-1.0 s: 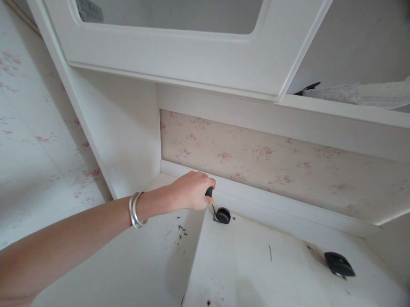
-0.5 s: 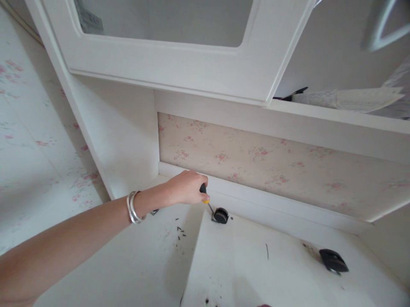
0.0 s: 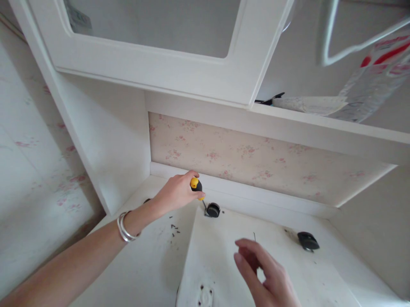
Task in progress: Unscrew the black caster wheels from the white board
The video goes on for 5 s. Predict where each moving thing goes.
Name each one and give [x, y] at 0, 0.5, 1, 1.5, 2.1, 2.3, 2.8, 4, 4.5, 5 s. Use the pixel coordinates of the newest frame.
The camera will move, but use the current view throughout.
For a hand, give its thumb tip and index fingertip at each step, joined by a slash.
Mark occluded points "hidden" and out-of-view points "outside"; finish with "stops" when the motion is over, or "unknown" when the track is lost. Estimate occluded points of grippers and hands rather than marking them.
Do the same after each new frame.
yellow and black screwdriver: [199, 191] [200, 187] [209, 188] [212, 183] [214, 186] [213, 190] [211, 188] [210, 189] [207, 192] [210, 190]
left hand: [204, 194]/[198, 179] [203, 196]/[205, 192] [196, 222]/[200, 228] stops

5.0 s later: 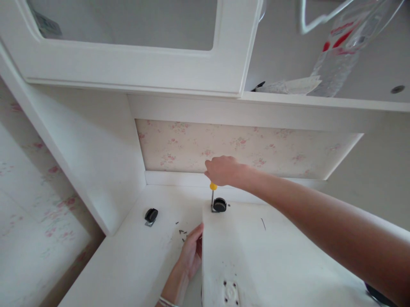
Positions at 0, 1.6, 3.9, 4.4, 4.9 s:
yellow and black screwdriver: [213, 185] [213, 188] hidden [271, 215] [274, 208]
left hand: [205, 224]/[212, 226] [204, 224]/[212, 224] [191, 215]/[193, 217] [184, 212]/[187, 213] [192, 201]/[191, 197]

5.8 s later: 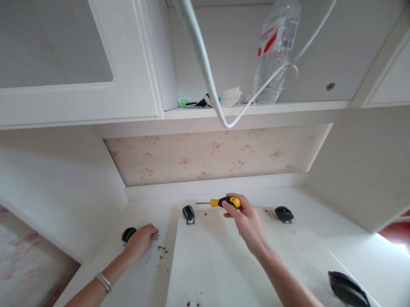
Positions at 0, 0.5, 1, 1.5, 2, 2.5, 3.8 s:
yellow and black screwdriver: [220, 202] [211, 202] [211, 199] [207, 197] [207, 196] [207, 196] [198, 190]
left hand: [157, 232]/[158, 238] [164, 250]/[167, 251] unknown
right hand: [224, 201]/[225, 197] [214, 200]/[215, 195] [215, 192]/[216, 189] [210, 192]/[210, 187] [209, 190]/[209, 186] [208, 189]/[208, 184] [198, 189]/[197, 181]

